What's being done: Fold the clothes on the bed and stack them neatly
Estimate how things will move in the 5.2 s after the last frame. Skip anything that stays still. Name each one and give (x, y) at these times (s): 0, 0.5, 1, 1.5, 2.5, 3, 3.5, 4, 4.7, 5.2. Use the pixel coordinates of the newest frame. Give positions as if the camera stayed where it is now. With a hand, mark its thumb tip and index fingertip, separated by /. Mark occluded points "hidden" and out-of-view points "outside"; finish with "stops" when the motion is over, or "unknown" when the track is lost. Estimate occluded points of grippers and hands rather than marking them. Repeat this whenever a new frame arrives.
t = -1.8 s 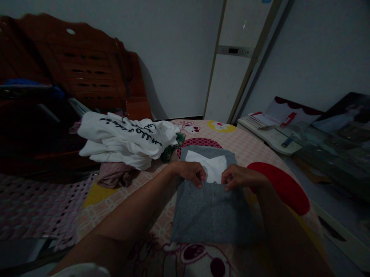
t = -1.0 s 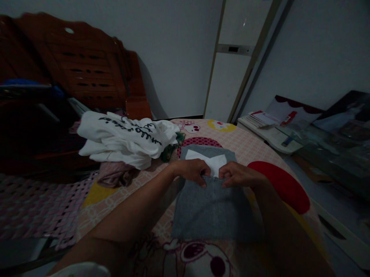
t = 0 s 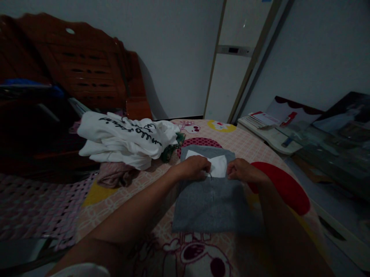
gray shirt with white collar: (212, 189) (210, 186) (210, 186) (210, 189) (211, 188) (215, 193) (215, 203) (215, 202) (219, 199) (219, 201)
left hand: (205, 177)/(208, 174) (236, 223)/(248, 206) (237, 217)/(251, 198) (187, 151)/(187, 145) (190, 149)/(188, 147) (191, 168)/(198, 164) (196, 187)/(196, 189) (201, 176)/(204, 179) (210, 212)/(218, 213) (215, 228)/(217, 229)
right hand: (231, 178)/(230, 177) (227, 173)/(229, 175) (234, 157)/(234, 158) (239, 154)/(239, 153) (233, 156)/(236, 154) (254, 169)/(252, 167) (249, 182)/(248, 186) (225, 182)/(226, 183) (238, 171)/(241, 180) (228, 176)/(222, 170)

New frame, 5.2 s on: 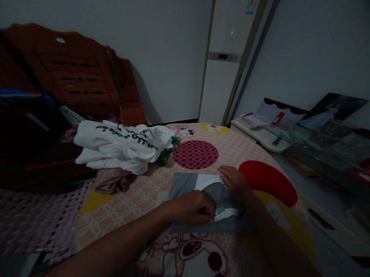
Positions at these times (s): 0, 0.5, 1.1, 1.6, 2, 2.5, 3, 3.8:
left hand: (212, 225)/(213, 227) (210, 202)/(215, 180) (213, 206)/(215, 181) (212, 205)/(216, 181) (212, 204)/(216, 183) stops
right hand: (223, 176)/(217, 171) (234, 182)/(234, 181) (242, 198)/(241, 196) (243, 202)/(237, 203) (244, 209)/(244, 210) (236, 186)/(235, 183) (232, 181)/(232, 179) (231, 180)/(232, 178)

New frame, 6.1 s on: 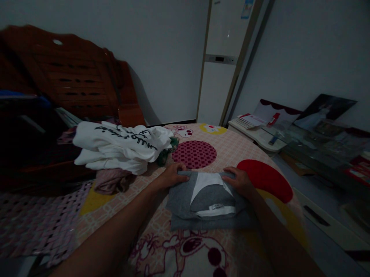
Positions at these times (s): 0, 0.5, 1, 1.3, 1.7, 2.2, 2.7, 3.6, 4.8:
gray shirt with white collar: (209, 200) (210, 208) (240, 170) (260, 162) (263, 162) (267, 165) stops
white shirt with black script lettering: (123, 142) (123, 142) (123, 142) (123, 142) (123, 142) (123, 142) (125, 141) (151, 156) (196, 155)
left hand: (189, 179)/(184, 174) (191, 179)/(185, 173) (191, 171)/(189, 168) (192, 173)/(190, 172) (192, 173)/(190, 172) (181, 165)/(183, 166) (163, 155)/(170, 146) (191, 177)/(200, 165) (188, 176)/(200, 164)
right hand: (224, 177)/(223, 172) (204, 182)/(206, 179) (240, 155)/(246, 160) (266, 150)/(269, 153) (271, 153)/(274, 156) (222, 161)/(220, 160) (219, 167)/(216, 164) (206, 170)/(201, 170) (242, 157)/(245, 159)

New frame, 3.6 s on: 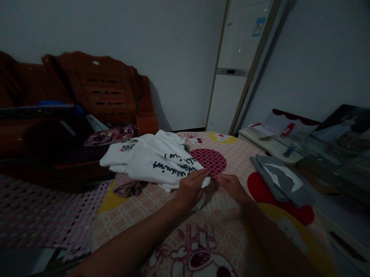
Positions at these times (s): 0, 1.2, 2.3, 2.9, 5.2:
white shirt with black script lettering: (165, 162) (207, 163) (206, 172) (203, 168) (219, 192)
left hand: (201, 186)/(211, 174) (198, 185)/(210, 172) (205, 190)/(206, 194) (193, 173)/(192, 176) (194, 177)/(197, 169)
right hand: (216, 180)/(211, 179) (254, 168)/(257, 170) unknown

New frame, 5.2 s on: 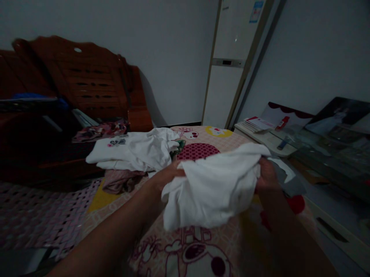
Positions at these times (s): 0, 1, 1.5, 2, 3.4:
white shirt with black script lettering: (214, 185) (208, 156) (205, 158) (210, 162) (201, 191)
left hand: (187, 171)/(191, 162) (188, 167)/(190, 156) (174, 169)/(184, 165) (179, 172)/(181, 175) (177, 164)/(181, 165)
right hand: (251, 152)/(251, 147) (217, 178)/(209, 173) (236, 167)/(233, 165) (253, 159)/(252, 159) (207, 218)/(212, 217)

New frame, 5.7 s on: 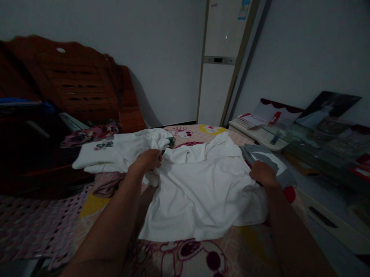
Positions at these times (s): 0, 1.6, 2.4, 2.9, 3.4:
white shirt with black script lettering: (202, 189) (204, 183) (205, 180) (205, 181) (208, 182)
left hand: (156, 165)/(160, 163) (171, 147)/(172, 135) (163, 172)/(160, 174) (162, 192)/(157, 192) (149, 196)/(149, 193)
right hand: (254, 170)/(250, 168) (240, 141)/(240, 132) (256, 184)/(257, 182) (272, 175)/(271, 175) unknown

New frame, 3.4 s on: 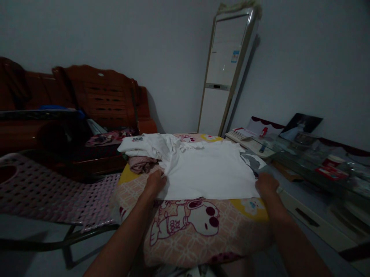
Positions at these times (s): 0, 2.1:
white shirt with black script lettering: (207, 171) (219, 172)
left hand: (164, 177)/(163, 177) (181, 151)/(185, 149)

